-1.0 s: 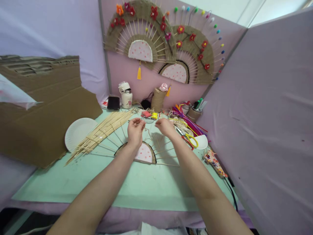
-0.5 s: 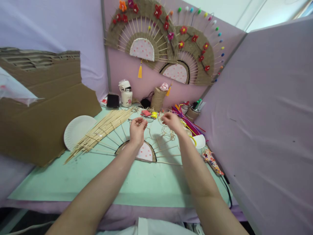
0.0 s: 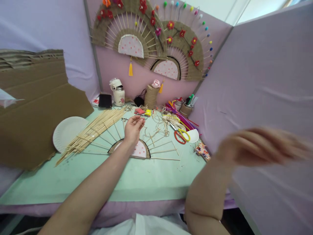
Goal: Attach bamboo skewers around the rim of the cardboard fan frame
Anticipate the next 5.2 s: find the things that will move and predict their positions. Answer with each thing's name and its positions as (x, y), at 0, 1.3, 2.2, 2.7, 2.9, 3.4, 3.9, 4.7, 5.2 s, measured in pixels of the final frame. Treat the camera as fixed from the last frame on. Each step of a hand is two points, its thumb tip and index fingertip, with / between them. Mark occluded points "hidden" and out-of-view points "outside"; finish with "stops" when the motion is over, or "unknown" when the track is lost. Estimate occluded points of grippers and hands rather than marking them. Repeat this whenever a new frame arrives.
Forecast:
semicircular cardboard fan frame with skewers: (135, 148) (135, 148) (131, 93) (148, 100) (147, 104) (144, 112) (147, 114) (149, 117) (150, 119)
piece of jute twine: (149, 134) hidden hidden (167, 123) (167, 123) (163, 128) (164, 129) (166, 131) hidden
left hand: (143, 119)/(139, 117) (125, 165)/(124, 156) (141, 105)/(134, 98) (149, 105)/(149, 104) (148, 110)/(148, 109) (151, 120)/(149, 116) (153, 122)/(153, 118) (159, 126)/(159, 119) (166, 131)/(167, 132)

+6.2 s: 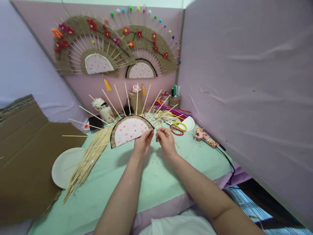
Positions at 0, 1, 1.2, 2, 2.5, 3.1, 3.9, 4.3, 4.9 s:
floral hot glue gun: (206, 137) (206, 137) (206, 137) (206, 137) (206, 137) (206, 137) (205, 134) (182, 145) (165, 146)
piece of jute twine: hidden hidden hidden hidden hidden (173, 145) (162, 139) stops
right hand: (158, 130)/(159, 132) (159, 130)/(159, 132) (157, 131)/(158, 132) (160, 130)/(160, 130) (158, 131)/(158, 132) (180, 139)/(176, 134) (207, 137)/(205, 135) (186, 147)/(185, 146) (170, 145)/(171, 153)

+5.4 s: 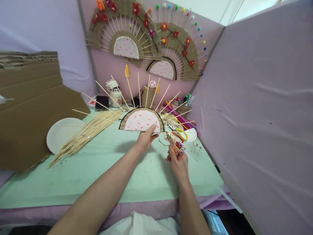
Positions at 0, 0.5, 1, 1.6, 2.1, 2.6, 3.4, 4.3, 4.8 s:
floral hot glue gun: (176, 143) (175, 144) (175, 144) (174, 143) (174, 144) (174, 143) (188, 142) (203, 157) (203, 157)
left hand: (156, 125)/(156, 125) (156, 125)/(156, 125) (157, 125)/(156, 125) (156, 125)/(156, 125) (155, 124)/(156, 126) (155, 124)/(155, 126) (152, 122)/(152, 124) (150, 120)/(150, 122) (149, 120)/(150, 122)
right hand: (170, 147)/(169, 155) (170, 147)/(169, 158) (170, 148)/(168, 156) (170, 147)/(167, 152) (170, 148)/(169, 152) (170, 148)/(170, 151) (187, 148)/(187, 145) (164, 144)/(163, 142) (163, 137)/(162, 137)

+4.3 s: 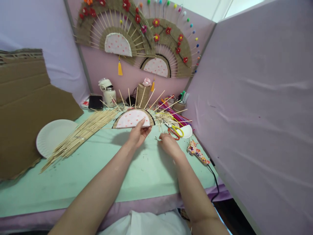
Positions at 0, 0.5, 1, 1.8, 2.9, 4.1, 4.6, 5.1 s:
semicircular cardboard fan frame with skewers: (134, 118) (132, 118) (134, 118) (136, 119) (140, 121) stops
left hand: (145, 119)/(146, 120) (144, 118)/(145, 121) (147, 120)/(148, 122) (149, 122)/(150, 123) (152, 123)/(153, 125) stops
right hand: (161, 141)/(159, 139) (159, 135)/(158, 134) (160, 132)/(159, 133) (163, 129)/(162, 131) (163, 130)/(164, 130) stops

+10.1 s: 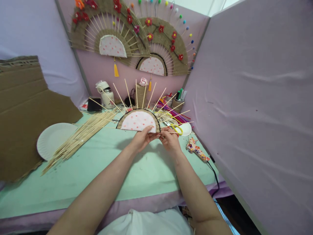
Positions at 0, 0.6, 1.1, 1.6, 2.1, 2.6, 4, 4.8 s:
semicircular cardboard fan frame with skewers: (138, 121) (137, 120) (134, 117) (131, 116) (132, 117) (133, 118) (134, 118) (136, 119)
piece of jute twine: (160, 136) (160, 134) (158, 137) (154, 136) (153, 134) (153, 135) stops
left hand: (152, 127)/(156, 127) (146, 123)/(152, 124) (145, 124)/(151, 125) (144, 122)/(147, 122) (146, 123)/(148, 123) (146, 123)/(148, 123) (147, 124)/(149, 123) (148, 124)/(150, 124)
right hand: (161, 131)/(162, 130) (163, 129)/(165, 124) (160, 130)/(159, 130) (155, 136)/(156, 137) (155, 135)/(153, 128) (156, 134)/(154, 128) (158, 130)/(156, 131) (158, 130)/(157, 132)

